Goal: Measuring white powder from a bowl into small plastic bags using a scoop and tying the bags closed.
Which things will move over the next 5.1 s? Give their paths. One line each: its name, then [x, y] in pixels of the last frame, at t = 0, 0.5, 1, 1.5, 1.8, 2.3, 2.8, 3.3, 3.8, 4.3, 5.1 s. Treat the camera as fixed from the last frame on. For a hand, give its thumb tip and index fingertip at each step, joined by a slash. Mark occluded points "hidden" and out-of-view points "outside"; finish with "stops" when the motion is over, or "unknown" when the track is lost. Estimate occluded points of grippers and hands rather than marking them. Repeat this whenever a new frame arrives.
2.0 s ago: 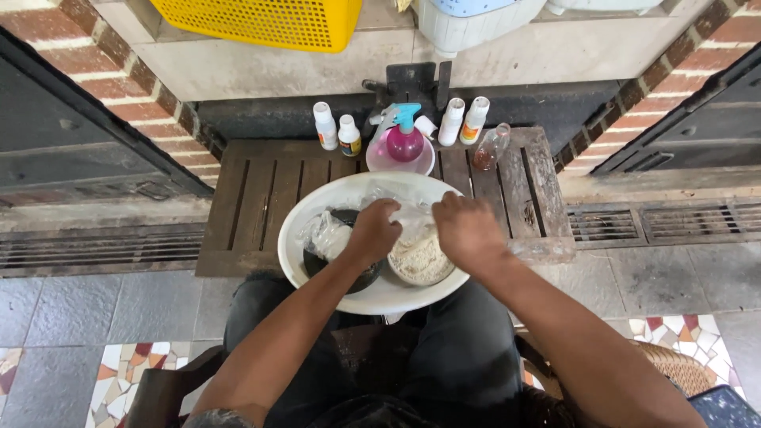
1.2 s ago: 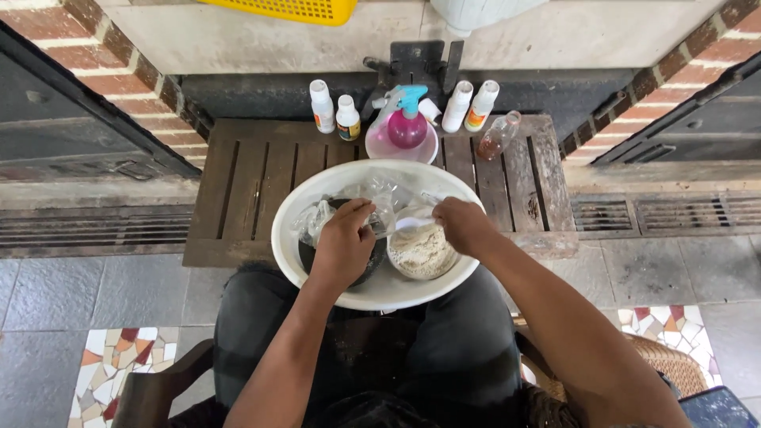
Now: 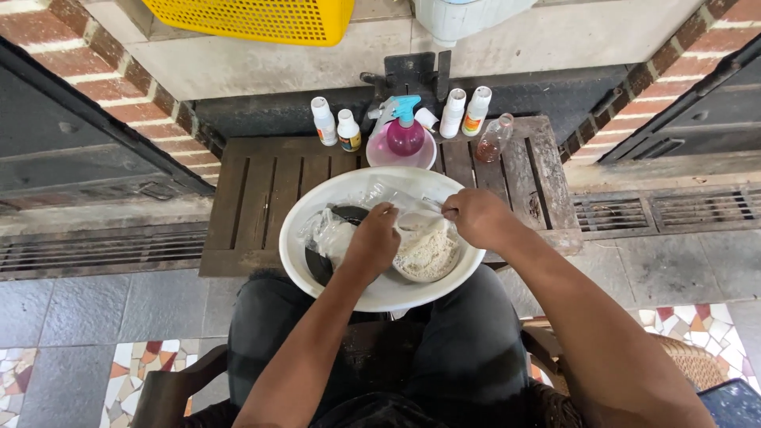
white plastic spoon: [424, 219] [414, 213] [423, 237] [423, 227] [420, 228] [432, 217] [426, 224] [437, 220] [428, 217] [414, 216] [416, 229]
small clear plastic bag: [405, 231] [402, 223] [353, 240] [351, 238] [350, 236] [350, 236] [350, 238] [380, 234] [412, 227] [403, 223] [368, 232]
left hand: [390, 229]/[395, 211] [386, 225]/[390, 204] [337, 254]/[345, 229] [333, 248]/[341, 225] [331, 246]/[341, 224] [331, 249]/[341, 226] [333, 251]/[342, 227] [371, 237]/[375, 219] [404, 235]/[403, 214] [396, 227]/[394, 204] [356, 238]/[365, 212]
right hand: [448, 210]/[446, 213] [444, 214]/[440, 217] [444, 229]/[443, 230] [442, 220]/[446, 224] [438, 222]/[442, 226] [453, 215]/[454, 216] [446, 221]/[447, 225] [456, 211]/[457, 214] [446, 215]/[453, 220] [446, 217]/[443, 219] [437, 226]/[437, 227]

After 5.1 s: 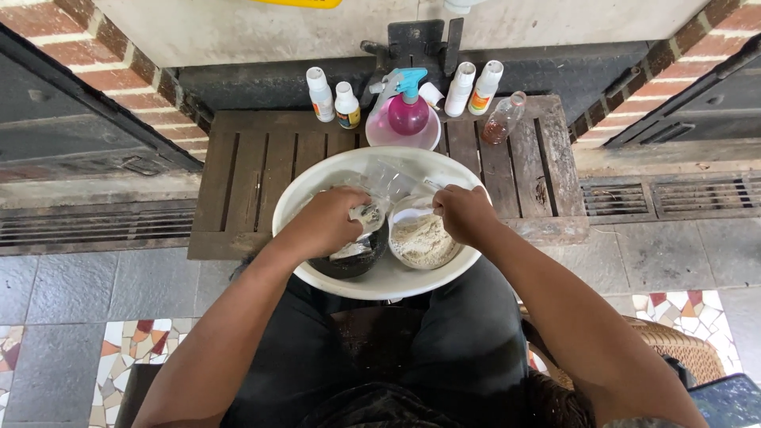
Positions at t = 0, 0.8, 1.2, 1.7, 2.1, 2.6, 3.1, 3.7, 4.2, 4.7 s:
white plastic spoon: [417, 213] [441, 202] [430, 196] [434, 198] [417, 216] [417, 221] [438, 200] [421, 194] [417, 215] [416, 223]
small clear plastic bag: [369, 218] [403, 212] [422, 207] [380, 189] [373, 189] [382, 193] [405, 204] [407, 200] [376, 198] [379, 201]
left hand: [356, 224]/[365, 195] [389, 217]/[390, 197] [416, 216]/[417, 192] [369, 198]/[370, 173] [362, 200]/[366, 175] [371, 203]/[379, 179] [384, 206]/[389, 188] [388, 203]/[393, 179] [365, 207]/[374, 180] [368, 207]/[376, 181]
right hand: [439, 210]/[439, 211] [469, 195]/[466, 196] [454, 201]/[458, 212] [461, 193]/[460, 197] [440, 214]/[436, 214] [439, 217]/[436, 218] [468, 191]/[463, 193] [453, 195]/[449, 201] [443, 209]/[440, 207] [436, 212]/[436, 214]

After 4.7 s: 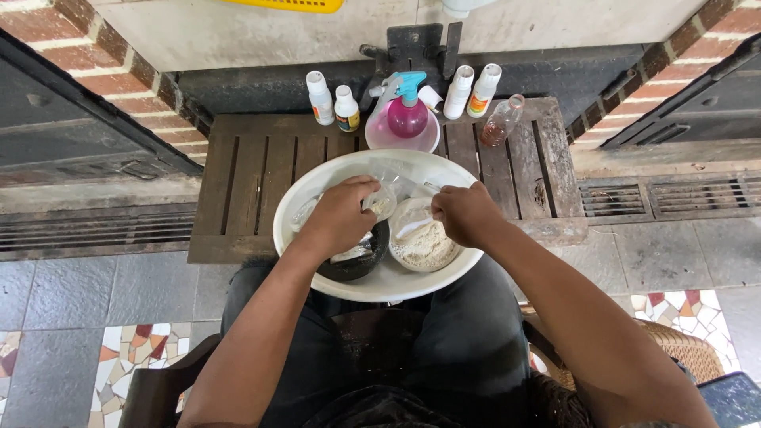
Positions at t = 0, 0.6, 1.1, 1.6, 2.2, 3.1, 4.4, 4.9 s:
white plastic spoon: [417, 225] [419, 222] [427, 211] [422, 217] [432, 217] [421, 198] [417, 225] [426, 217]
small clear plastic bag: [380, 203] [384, 204] [385, 200] [384, 204] [390, 206] [404, 203] [382, 204] [389, 200]
left hand: [370, 210]/[378, 183] [374, 217]/[382, 190] [369, 210]/[377, 184] [369, 218]/[374, 197] [381, 218]/[385, 195] [392, 210]/[397, 185] [372, 214]/[381, 189] [378, 207]/[385, 183]
right hand: [437, 214]/[437, 215] [439, 214]/[438, 215] [451, 211]/[450, 209] [444, 212]/[444, 214] [455, 209]/[455, 206] [454, 204]/[450, 208] [440, 214]/[436, 215] [451, 206]/[448, 206]

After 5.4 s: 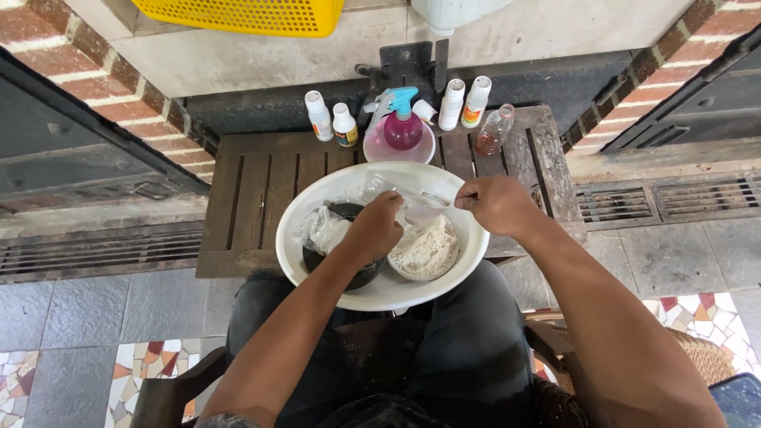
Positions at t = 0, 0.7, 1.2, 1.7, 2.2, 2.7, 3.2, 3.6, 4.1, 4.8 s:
white plastic spoon: [438, 209] [427, 195] [421, 224] hidden hidden hidden hidden hidden hidden [425, 227]
small clear plastic bag: [410, 216] [399, 212] [383, 217] [397, 220] [385, 218] [380, 229] [373, 226] [370, 225] [368, 217] [357, 256]
left hand: [396, 223]/[401, 199] [386, 215]/[389, 190] [350, 220]/[376, 206] [349, 171]/[373, 181] [367, 227]/[368, 227] [355, 225]/[360, 235] [351, 219]/[348, 225] [346, 220]/[350, 224] [336, 220]/[344, 196] [367, 279]/[359, 249]
right hand: [461, 199]/[457, 198] [457, 190]/[453, 194] [447, 208]/[437, 204] [410, 226]/[401, 214] [401, 209]/[405, 208] [395, 237]/[398, 228] [388, 238]/[398, 236] [386, 226]/[390, 229] [386, 245]/[383, 246] [375, 257]/[377, 259]

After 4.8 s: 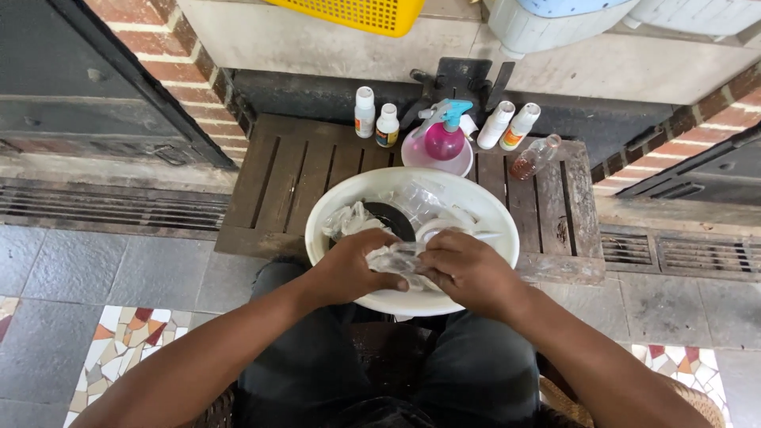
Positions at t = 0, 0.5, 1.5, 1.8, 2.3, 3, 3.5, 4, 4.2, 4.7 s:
small clear plastic bag: [403, 260] [399, 270] [400, 248] [404, 249] [411, 247] [404, 256] [405, 256] [406, 253] [407, 259] [405, 259]
left hand: [412, 284]/[404, 253] [395, 269]/[387, 266] [386, 246]/[382, 241] [394, 236]/[388, 244] [401, 252]/[394, 247] [394, 255]/[393, 258] [402, 260]/[388, 252] [381, 266]/[381, 265] [382, 260]/[384, 271] [379, 257]/[380, 262]
right hand: [422, 264]/[423, 266] [411, 279]/[412, 278] [412, 248]/[422, 245] [416, 247]/[420, 239] [409, 257]/[416, 239] [420, 257]/[421, 252] [423, 255]/[422, 242] [424, 266]/[428, 244] [422, 272]/[426, 253] [424, 262]/[432, 253]

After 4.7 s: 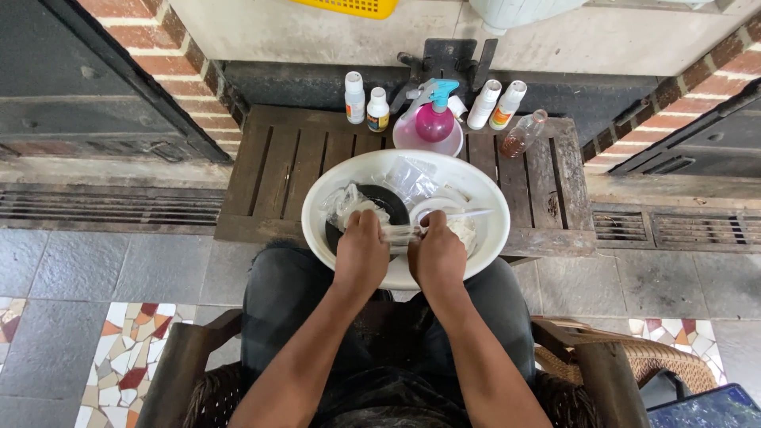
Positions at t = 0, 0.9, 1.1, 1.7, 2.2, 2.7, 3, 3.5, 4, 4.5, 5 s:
white plastic spoon: [466, 214] [466, 214] [466, 214] [466, 214] [466, 214] [466, 214] [466, 214] [447, 214] [447, 212] [450, 206] [442, 210]
small clear plastic bag: [400, 235] [417, 218] [414, 219] [396, 238] [402, 239] [398, 237] [401, 240] [395, 231] stops
left hand: [374, 235]/[375, 238] [396, 236]/[405, 236] [392, 234]/[395, 239] [378, 242]/[380, 250] [376, 251]/[386, 255] [375, 247]/[383, 249] [380, 248]/[385, 250] [373, 242]/[376, 242] [369, 236]/[374, 238] stops
right hand: [418, 238]/[425, 228] [430, 222]/[438, 214] [420, 223]/[433, 210] [410, 251]/[411, 255] [427, 250]/[417, 252] [422, 253]/[420, 251] [425, 254]/[407, 250] [467, 216]/[468, 203] [476, 212]/[477, 219] [477, 202]/[475, 206] [471, 204]/[467, 210]

